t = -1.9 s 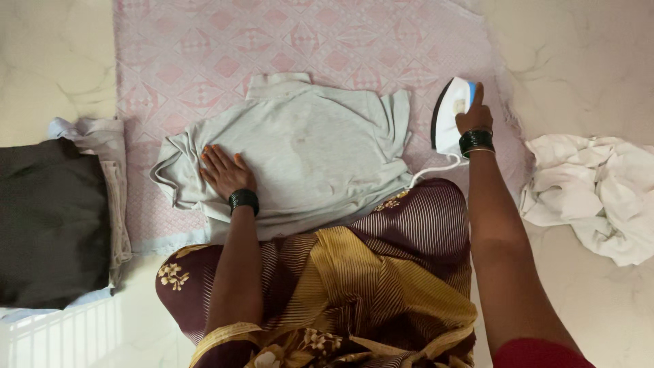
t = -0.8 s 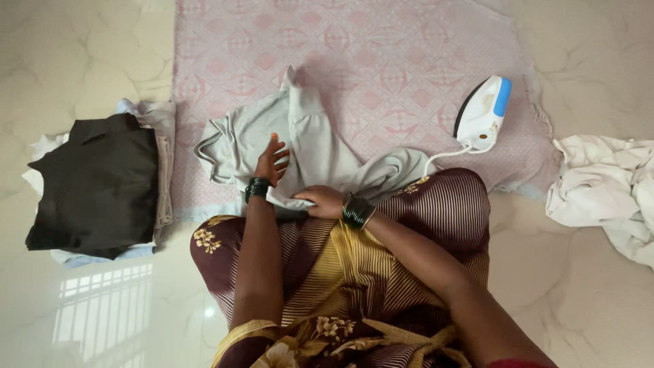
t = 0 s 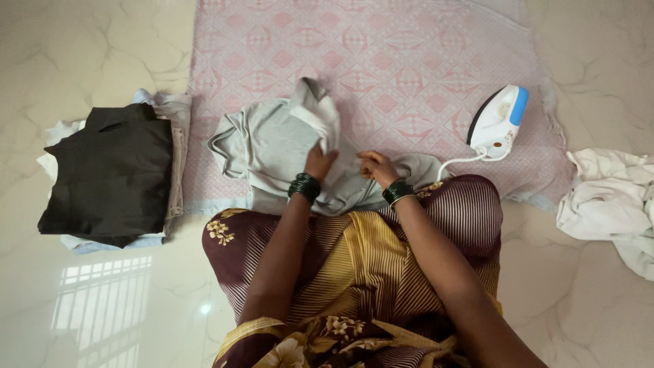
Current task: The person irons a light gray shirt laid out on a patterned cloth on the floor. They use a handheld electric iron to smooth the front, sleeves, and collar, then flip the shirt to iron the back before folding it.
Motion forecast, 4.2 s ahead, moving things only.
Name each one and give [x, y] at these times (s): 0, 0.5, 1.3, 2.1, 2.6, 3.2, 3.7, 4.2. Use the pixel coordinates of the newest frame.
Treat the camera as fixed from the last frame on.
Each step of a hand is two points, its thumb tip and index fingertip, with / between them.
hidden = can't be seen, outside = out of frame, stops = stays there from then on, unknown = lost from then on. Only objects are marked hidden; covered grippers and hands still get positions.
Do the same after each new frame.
light gray polo shirt: [301, 155] [313, 169] [339, 118] [341, 89] [333, 83] [329, 88] [335, 96] [329, 128]
left hand: [338, 151]/[330, 138] [390, 205]/[388, 191] [252, 88]/[247, 73] [268, 36]/[267, 19] [314, 140]/[321, 146] [305, 155]/[309, 138] [277, 140]/[270, 131] [283, 164]/[265, 153]
right hand: [365, 158]/[360, 155] [327, 131]/[326, 117] [489, 58]/[479, 29] [421, 4]/outside [342, 162]/[345, 151] [324, 157]/[315, 149] [383, 150]/[379, 149] [387, 159]/[401, 154]

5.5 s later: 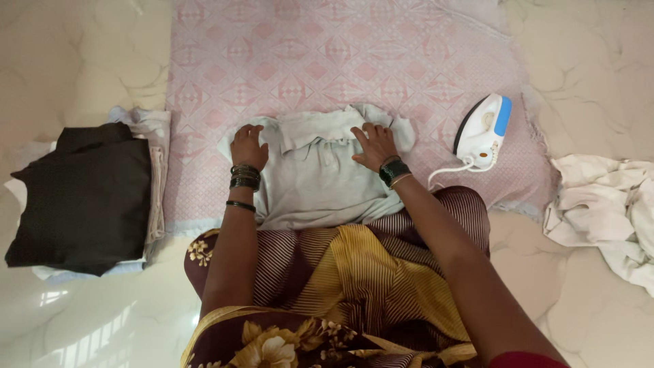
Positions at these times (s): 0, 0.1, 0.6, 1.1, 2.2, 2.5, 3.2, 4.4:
light gray polo shirt: [319, 172] [319, 173] [322, 170] [327, 173] [319, 158] [317, 161] [323, 159] [329, 183]
left hand: [265, 147]/[260, 128] [264, 143]/[256, 122] [259, 134]/[247, 113] [298, 150]/[296, 148] [268, 91]/[262, 88] [240, 109]/[230, 99] [268, 109]/[260, 112] [356, 195]/[361, 177]
right hand: [357, 157]/[357, 132] [357, 152]/[358, 132] [386, 64]/[385, 59] [365, 131]/[367, 109] [367, 79]/[364, 78] [377, 95]/[379, 94] [371, 104]/[375, 95] [332, 159]/[334, 126]

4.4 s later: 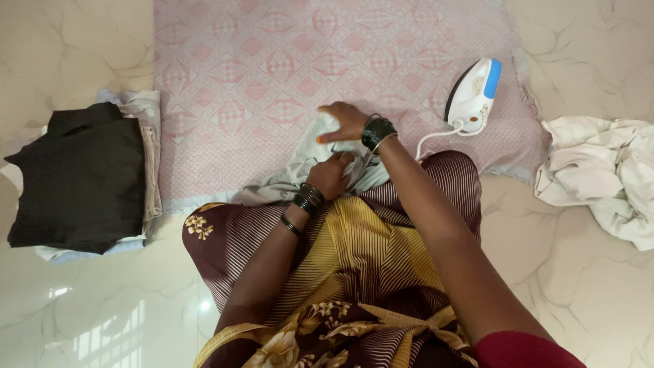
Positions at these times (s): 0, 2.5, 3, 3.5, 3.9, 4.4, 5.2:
light gray polo shirt: [319, 164] [352, 88] [317, 3] [365, 167] [334, 155] [324, 97] [317, 97]
left hand: [347, 176]/[351, 156] [270, 70]/[275, 56] outside [233, 190]/[233, 195] [239, 151]/[259, 153] [296, 143]/[287, 153] [307, 145]/[292, 143]

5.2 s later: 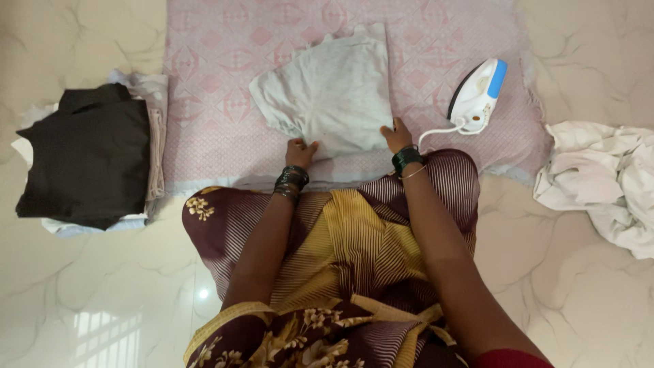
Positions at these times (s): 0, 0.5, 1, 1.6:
light gray polo shirt: [329, 96] [330, 94] [343, 86] [322, 116]
left hand: [316, 143]/[301, 141] [322, 149]/[310, 157] [291, 99]/[285, 99] [248, 1]/outside
right hand: [380, 127]/[386, 122] [376, 131]/[384, 129] [401, 85]/[406, 103] [423, 39]/outside

